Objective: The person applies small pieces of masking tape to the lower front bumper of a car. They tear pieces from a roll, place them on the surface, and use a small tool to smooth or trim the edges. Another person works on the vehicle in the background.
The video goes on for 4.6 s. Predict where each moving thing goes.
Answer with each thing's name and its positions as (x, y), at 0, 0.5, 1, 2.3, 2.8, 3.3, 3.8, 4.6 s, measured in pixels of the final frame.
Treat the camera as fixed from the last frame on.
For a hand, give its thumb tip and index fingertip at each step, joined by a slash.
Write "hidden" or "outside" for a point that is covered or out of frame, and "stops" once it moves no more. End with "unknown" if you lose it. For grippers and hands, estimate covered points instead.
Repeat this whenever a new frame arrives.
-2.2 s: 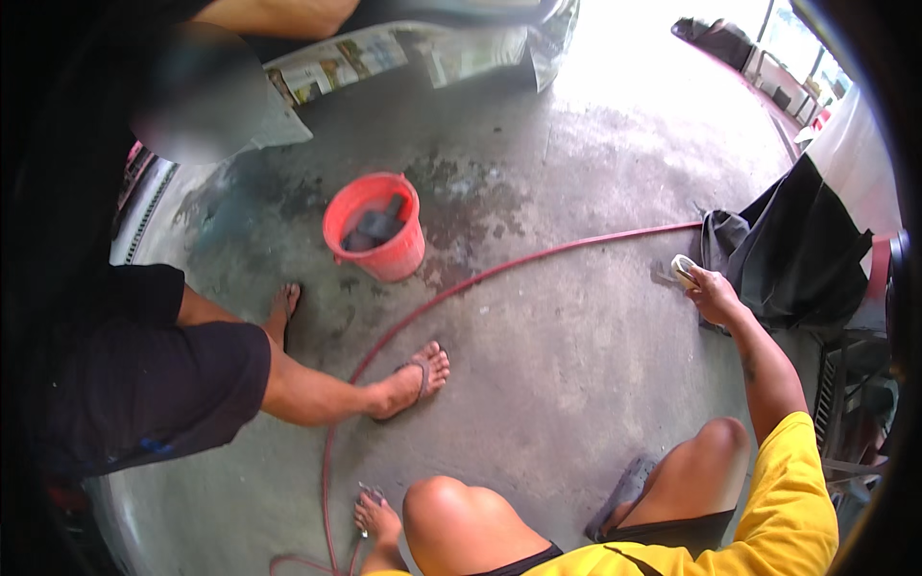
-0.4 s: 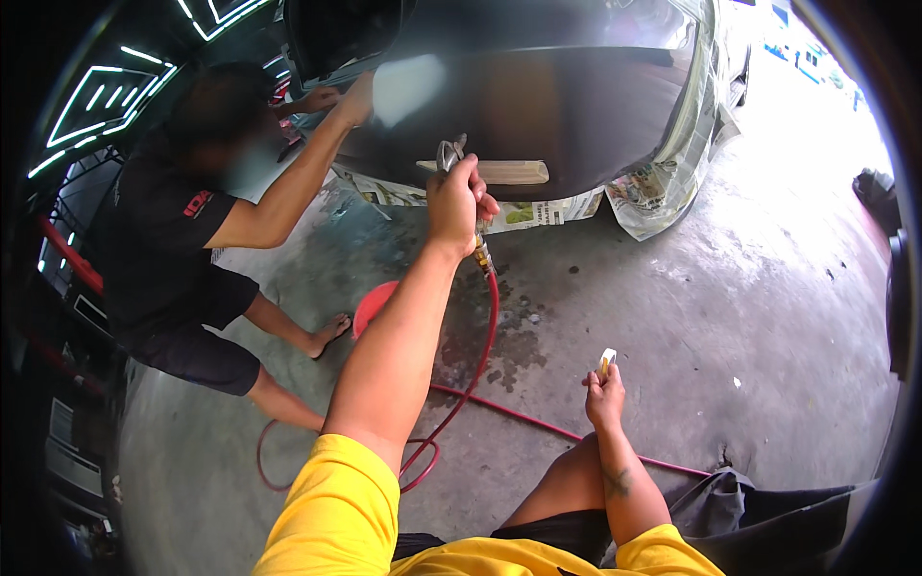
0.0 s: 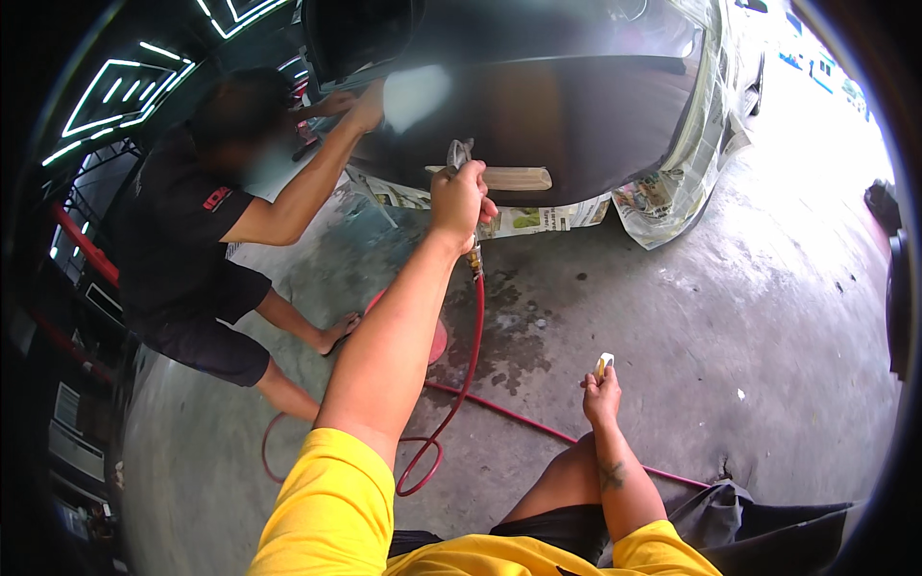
masking tape roll: (604, 367) (598, 364) (577, 362) (679, 452) (682, 455) (681, 454) (680, 455) (662, 442)
metal air blow gun with red hose: (460, 166) (481, 189) (301, 269) (328, 174) (332, 165) (331, 168) (332, 173) (330, 265)
left hand: (476, 162)/(475, 184) (503, 189)/(501, 198) (306, 247)/(318, 259) (314, 150)/(331, 161) (321, 142)/(338, 156) (323, 139)/(339, 155) (328, 144)/(341, 157) (347, 254)/(346, 258)
right hand: (589, 375)/(597, 373) (586, 372)/(594, 374) (567, 373)/(573, 377) (666, 458)/(669, 456) (667, 459)/(670, 459) (667, 458)/(668, 459) (667, 459)/(667, 460) (653, 455)/(655, 453)

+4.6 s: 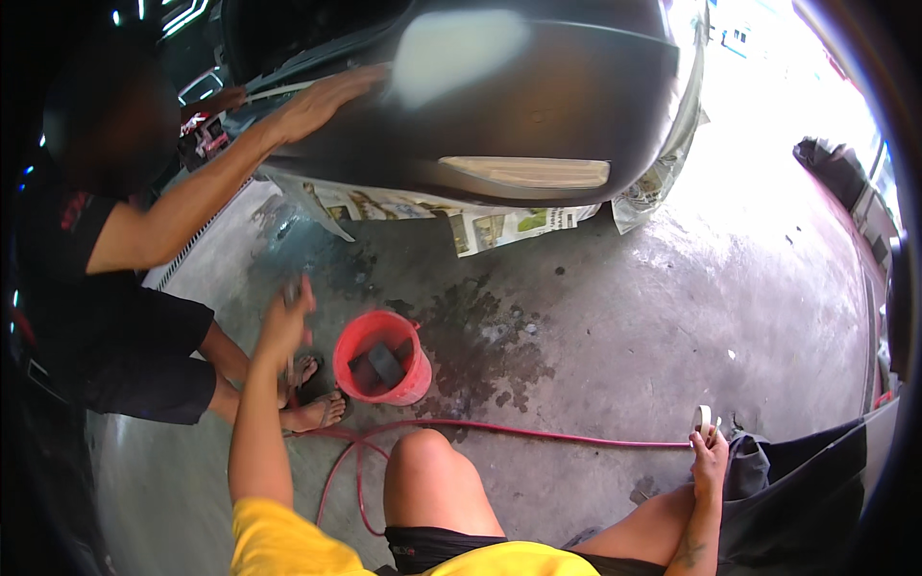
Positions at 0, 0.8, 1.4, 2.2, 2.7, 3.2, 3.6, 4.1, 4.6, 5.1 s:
masking tape roll: (703, 422) (631, 407) (600, 390) (609, 303) (620, 289) (637, 295) (618, 264) (624, 265) (621, 252) (642, 249)
small utility knife: hidden hidden hidden (639, 357) (632, 351) (646, 356) (645, 319) (663, 290) (636, 263) (643, 247)
left hand: (313, 288)/(307, 293) (374, 521)/(363, 514) (378, 471)/(372, 497) (584, 342)/(582, 286) (588, 324)/(585, 269) (605, 327)/(604, 278) (606, 293)/(594, 239) (595, 248)/(590, 249) (597, 256)/(592, 257) (587, 248)/(587, 247)
right hand: (697, 435)/(698, 433) (628, 417)/(632, 414) (593, 405)/(597, 401) (615, 351)/(607, 332) (634, 349)/(609, 321) (660, 358)/(626, 324) (642, 324)/(618, 296) (642, 296)/(641, 286) (626, 273)/(631, 268) (628, 240)/(629, 256)

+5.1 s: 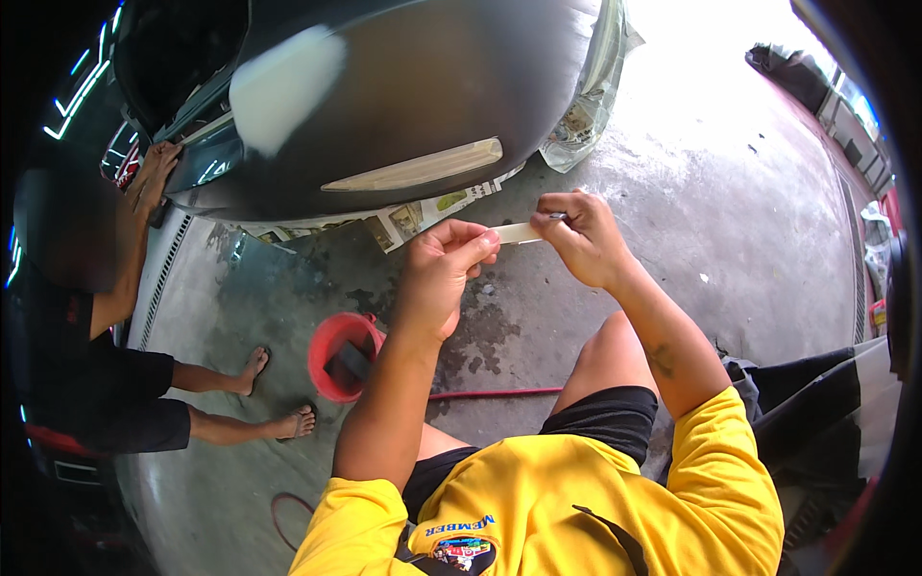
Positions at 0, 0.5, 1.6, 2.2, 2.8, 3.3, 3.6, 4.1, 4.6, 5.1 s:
masking tape roll: (555, 220) (548, 210) (557, 140) (523, 126) (523, 124) (523, 123) (539, 127) (602, 317) (593, 302) (601, 300)
small utility knife: (556, 217) (548, 216) hidden (467, 118) (459, 114) (456, 113) (469, 115) (571, 320) (564, 308) (571, 303)
short piece of masking tape: (514, 233) (492, 223) (405, 146) (410, 117) (408, 114) (408, 114) (408, 114) (396, 119) stops
left hand: (490, 235)/(490, 234) (470, 223)/(470, 222) (384, 153)/(384, 150) (396, 122)/(386, 126) (394, 120)/(387, 127) (393, 121)/(385, 127) (394, 122)/(355, 130) (410, 123)/(268, 148) (384, 122)/(253, 174) (402, 131)/(241, 148)
right hand: (535, 216)/(544, 229) (512, 199)/(527, 209) (474, 126)/(477, 120) (420, 121)/(436, 118) (417, 118)/(436, 118) (417, 117)/(439, 119) (435, 117)/(472, 122) (558, 309)/(570, 308) (549, 302)/(560, 304) (557, 297)/(567, 301)

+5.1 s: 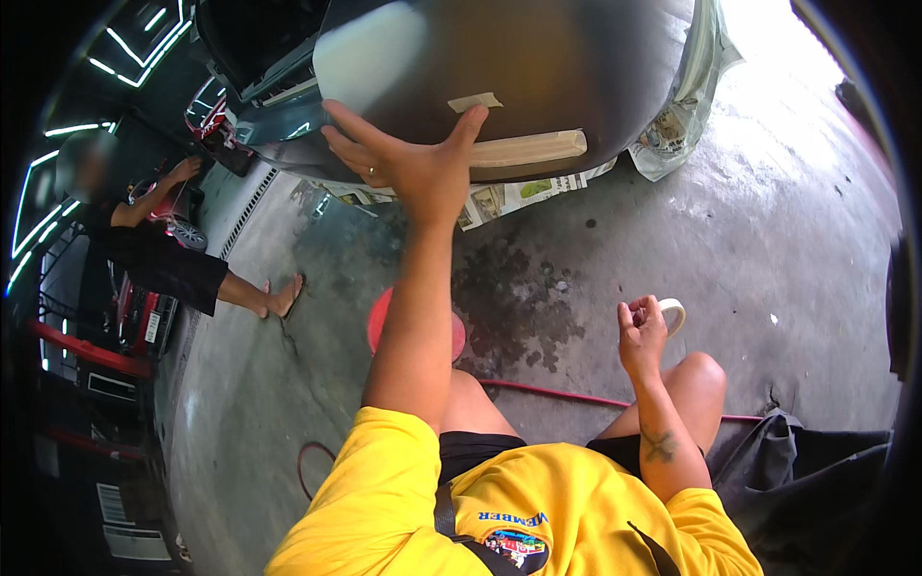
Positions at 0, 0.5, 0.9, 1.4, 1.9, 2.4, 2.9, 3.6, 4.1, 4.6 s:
masking tape roll: (667, 318) (635, 318) (546, 354) (557, 368) (549, 356) stops
small utility knife: (637, 315) (603, 318) (570, 321) (536, 106) (553, 69) (525, 72) (546, 83) (555, 72) (551, 109) (553, 91)
left hand: (483, 113)/(322, 113) (452, 172)/(324, 166) (521, 315)/(545, 318) (565, 347)/(555, 328) (554, 337)/(544, 319) stops
right hand: (624, 306)/(633, 313) (624, 301)/(617, 310) (562, 315)/(550, 297) (504, 104)/(517, 91) (582, 52)/(561, 44) (517, 93)/(530, 89) (498, 103)/(527, 109) (500, 97)/(528, 108) (498, 95)/(513, 115) (496, 95)/(512, 109)

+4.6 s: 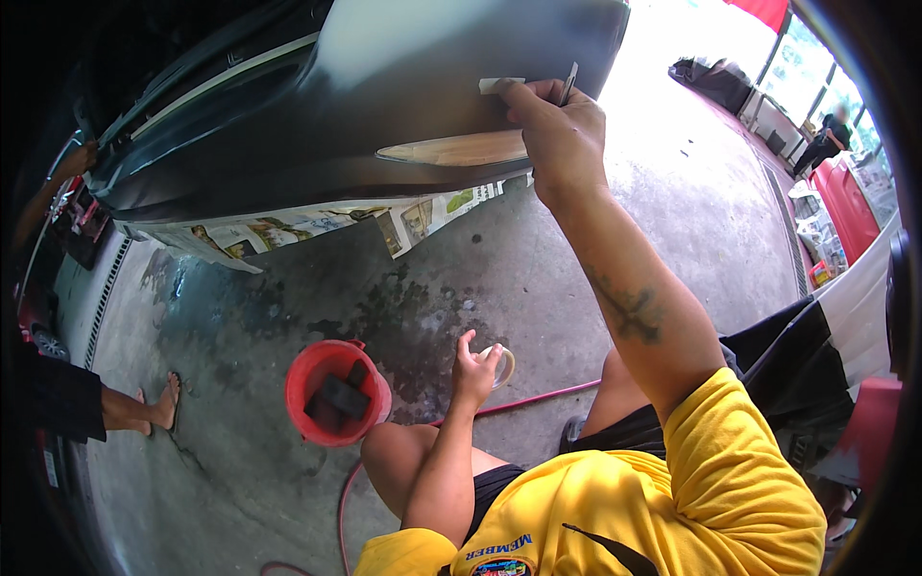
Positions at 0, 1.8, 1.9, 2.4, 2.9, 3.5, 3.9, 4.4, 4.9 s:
small utility knife: (568, 86) (541, 61) (534, 63) (513, 94) (564, 112) (557, 115) (568, 105) (575, 90) (566, 66)
right hand: (506, 84)/(514, 101) (514, 84)/(534, 77) (514, 83)/(529, 71) (516, 90)/(518, 71) (506, 104)/(507, 123) (504, 98)/(509, 115) (508, 96)/(516, 114) (515, 96)/(519, 110) (523, 93)/(537, 100)

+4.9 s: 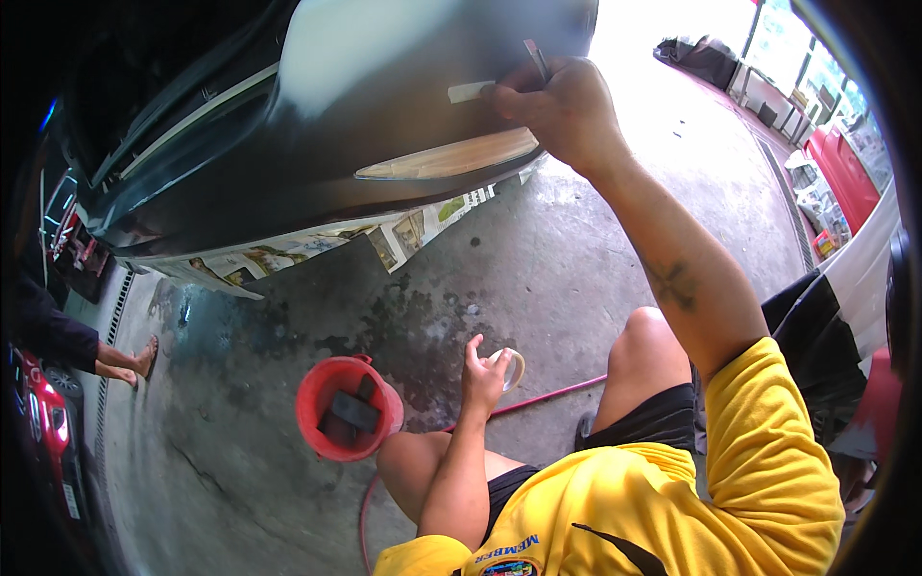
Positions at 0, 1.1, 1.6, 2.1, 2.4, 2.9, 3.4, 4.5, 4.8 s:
small utility knife: (537, 62) (480, 51) (448, 56) (440, 62) (593, 129) (569, 139) (508, 107) (495, 98) (494, 98)
left hand: (509, 351)/(482, 337) (515, 356)/(480, 337) (526, 358)/(486, 333) (531, 361)/(493, 336) (498, 342)/(487, 336) (448, 172)/(455, 97) (450, 185)/(459, 101) stops
right hand: (496, 96)/(513, 101) (494, 81)/(494, 54) (472, 91)/(504, 72) (470, 90)/(496, 67) (586, 168)/(592, 124) (591, 163)/(575, 133) (540, 133)/(518, 100) (536, 122)/(509, 89) (538, 124)/(511, 91)

